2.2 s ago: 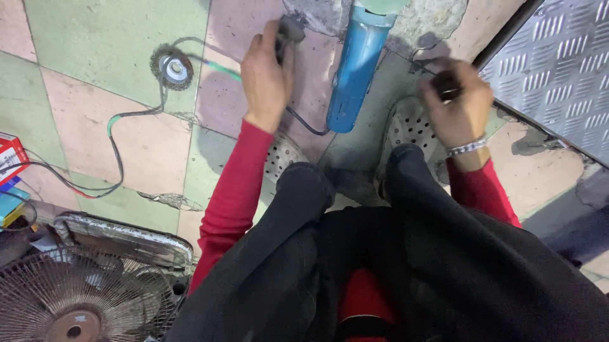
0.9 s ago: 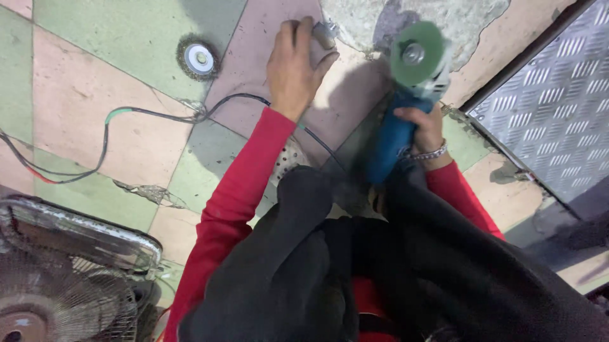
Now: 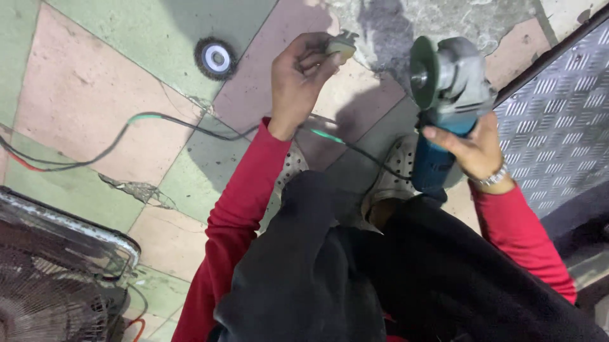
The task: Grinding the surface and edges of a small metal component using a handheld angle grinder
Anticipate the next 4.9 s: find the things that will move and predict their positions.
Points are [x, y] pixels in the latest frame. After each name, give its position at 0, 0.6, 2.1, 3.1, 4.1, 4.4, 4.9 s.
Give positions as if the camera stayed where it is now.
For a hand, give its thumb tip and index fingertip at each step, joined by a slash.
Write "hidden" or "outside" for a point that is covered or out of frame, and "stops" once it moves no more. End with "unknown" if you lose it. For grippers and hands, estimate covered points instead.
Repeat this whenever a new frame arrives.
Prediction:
blue angle grinder: [449, 114] [415, 122] [404, 130] [411, 126] [406, 128] [403, 131] [418, 125]
small metal brake pad: [341, 46] [352, 63] [355, 68] [350, 72] [352, 70] [357, 67] [352, 64]
left hand: [341, 63]/[331, 41] [353, 76]/[346, 60] [351, 81]/[348, 69] [349, 84]/[340, 74] [348, 82]/[347, 70] [354, 78]/[353, 65] [349, 76]/[347, 61]
right hand: [428, 135]/[441, 98] [411, 149]/[456, 97] [413, 162]/[446, 99] [417, 154]/[453, 97] [415, 157]/[448, 101] [413, 159]/[443, 104] [420, 154]/[453, 100]

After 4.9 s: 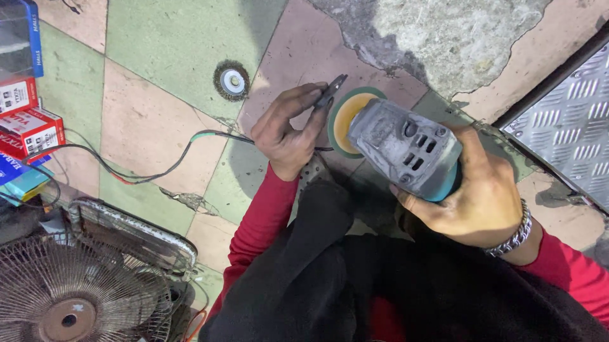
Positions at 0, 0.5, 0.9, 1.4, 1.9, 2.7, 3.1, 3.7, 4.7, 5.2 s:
small metal brake pad: [330, 91] [338, 95] [339, 93] [337, 94] [336, 94] [338, 95] [336, 94] [335, 98] [325, 114] [322, 117]
left hand: [325, 107]/[312, 98] [330, 109]/[320, 105] [333, 108]/[321, 104] [334, 114]/[323, 100] [336, 113]/[324, 99] [329, 111]/[319, 103] [329, 113]/[319, 103] [328, 117]/[317, 110] [320, 128]/[307, 124] [319, 129]/[300, 130]
right hand: [405, 188]/[440, 127] [405, 187]/[441, 126] [402, 190]/[434, 130] [407, 191]/[439, 126] [407, 191]/[438, 128] [403, 192]/[434, 129] [404, 189]/[438, 129] [404, 190]/[438, 129] [409, 197]/[436, 135] [412, 202]/[425, 133]

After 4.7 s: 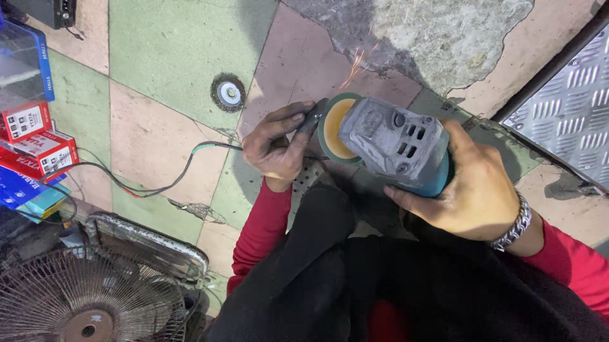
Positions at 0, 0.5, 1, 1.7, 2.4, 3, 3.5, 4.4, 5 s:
blue angle grinder: [398, 147] [404, 145] [410, 142] [406, 144] [392, 145] [386, 149] [381, 153] [388, 152] [396, 147]
small metal brake pad: [313, 116] [310, 120] [305, 116] [305, 113] [309, 109] [312, 105] [315, 103] [312, 108] [303, 115]
left hand: [310, 130]/[296, 127] [309, 131]/[290, 133] [306, 124]/[285, 127] [305, 121]/[286, 126] [306, 123]/[293, 121] [306, 120]/[294, 118] [311, 116]/[299, 114] [306, 123]/[294, 118] [301, 125]/[286, 126]

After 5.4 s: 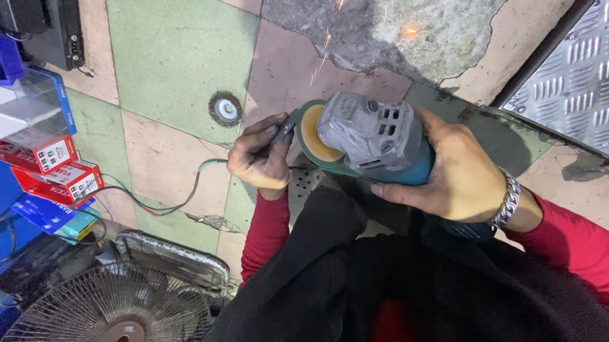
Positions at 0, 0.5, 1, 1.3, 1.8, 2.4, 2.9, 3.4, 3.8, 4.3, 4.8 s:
blue angle grinder: [381, 144] [368, 148] [368, 149] [364, 153] [361, 157] [381, 139] [372, 142] [380, 142] [386, 140] [377, 143] [372, 142]
small metal brake pad: [286, 125] [291, 118] [291, 118] [291, 117] [294, 113] [280, 103] [285, 112] [285, 119] [284, 113] [295, 108] [296, 106]
left hand: [287, 133]/[269, 141] [288, 133]/[275, 133] [289, 131]/[275, 133] [288, 131]/[276, 132] [292, 130]/[278, 126] [283, 118]/[263, 120] [296, 121]/[271, 122] [290, 130]/[266, 132] [290, 119]/[263, 121] [294, 126]/[278, 115] [298, 122]/[285, 109]
right hand: [382, 193]/[388, 124] [376, 192]/[396, 133] [376, 193]/[395, 132] [376, 195]/[393, 142] [376, 197]/[389, 140] [378, 187]/[401, 118] [372, 188]/[398, 123] [377, 192]/[393, 115] [380, 191]/[388, 112] [373, 193]/[381, 123] [372, 188]/[392, 125]

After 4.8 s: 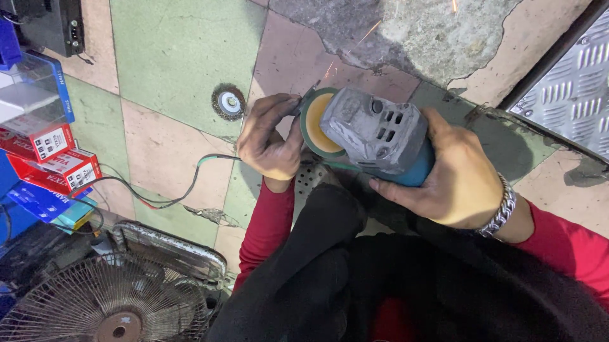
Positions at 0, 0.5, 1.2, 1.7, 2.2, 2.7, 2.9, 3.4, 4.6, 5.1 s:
blue angle grinder: [381, 138] [380, 141] [383, 138] [387, 138] [411, 141] [418, 96] [417, 92] [410, 88] [389, 84] [389, 84]
small metal brake pad: [304, 99] [306, 97] [307, 97] [303, 105] [295, 109] [309, 58] [314, 65] [314, 65] [313, 66] [335, 89]
dark brake pad with wire spring clip: [472, 115] [472, 115] [472, 115] [472, 115] [472, 115] [472, 115] [472, 115] [472, 115] [485, 121] [493, 123]
left hand: [305, 116]/[292, 102] [307, 114]/[294, 100] [306, 114]/[292, 104] [301, 124]/[285, 115] [295, 117]/[277, 120] [307, 67]/[297, 59] [327, 93]/[324, 85] [393, 179]/[396, 134] [327, 66]/[298, 65] [341, 107]/[326, 73]
right hand: [379, 185]/[401, 121] [379, 184]/[408, 123] [381, 186]/[408, 117] [386, 188]/[407, 118] [392, 173]/[389, 119] [414, 77]/[391, 77] [423, 80]/[395, 74] [421, 71]/[388, 64] [473, 126]/[487, 108] [476, 122]/[486, 113]

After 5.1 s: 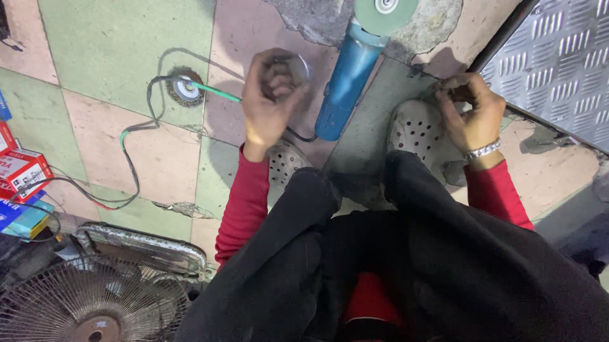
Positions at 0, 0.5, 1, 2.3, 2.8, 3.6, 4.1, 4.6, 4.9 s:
small metal brake pad: [297, 69] [338, 119] [335, 122] [338, 125] [340, 123] [339, 129] [338, 129] [351, 121] [300, 74]
dark brake pad with wire spring clip: [457, 93] [358, 119] [344, 125] [345, 126] [349, 125] [349, 132] [347, 132] [365, 120] hidden
left hand: [307, 89]/[286, 53] [340, 136]/[327, 99] [330, 138]/[316, 100] [334, 135]/[323, 110] [337, 129]/[330, 113] [333, 134]/[322, 135] [333, 134]/[321, 137] [349, 135]/[335, 132] [329, 58]/[323, 44]
right hand: [442, 95]/[451, 85] [361, 123]/[368, 113] [363, 139]/[357, 99] [349, 143]/[355, 113] [362, 126]/[371, 110] [362, 133]/[367, 128] [360, 135]/[369, 130] [359, 125]/[367, 113] [416, 109]/[420, 83]

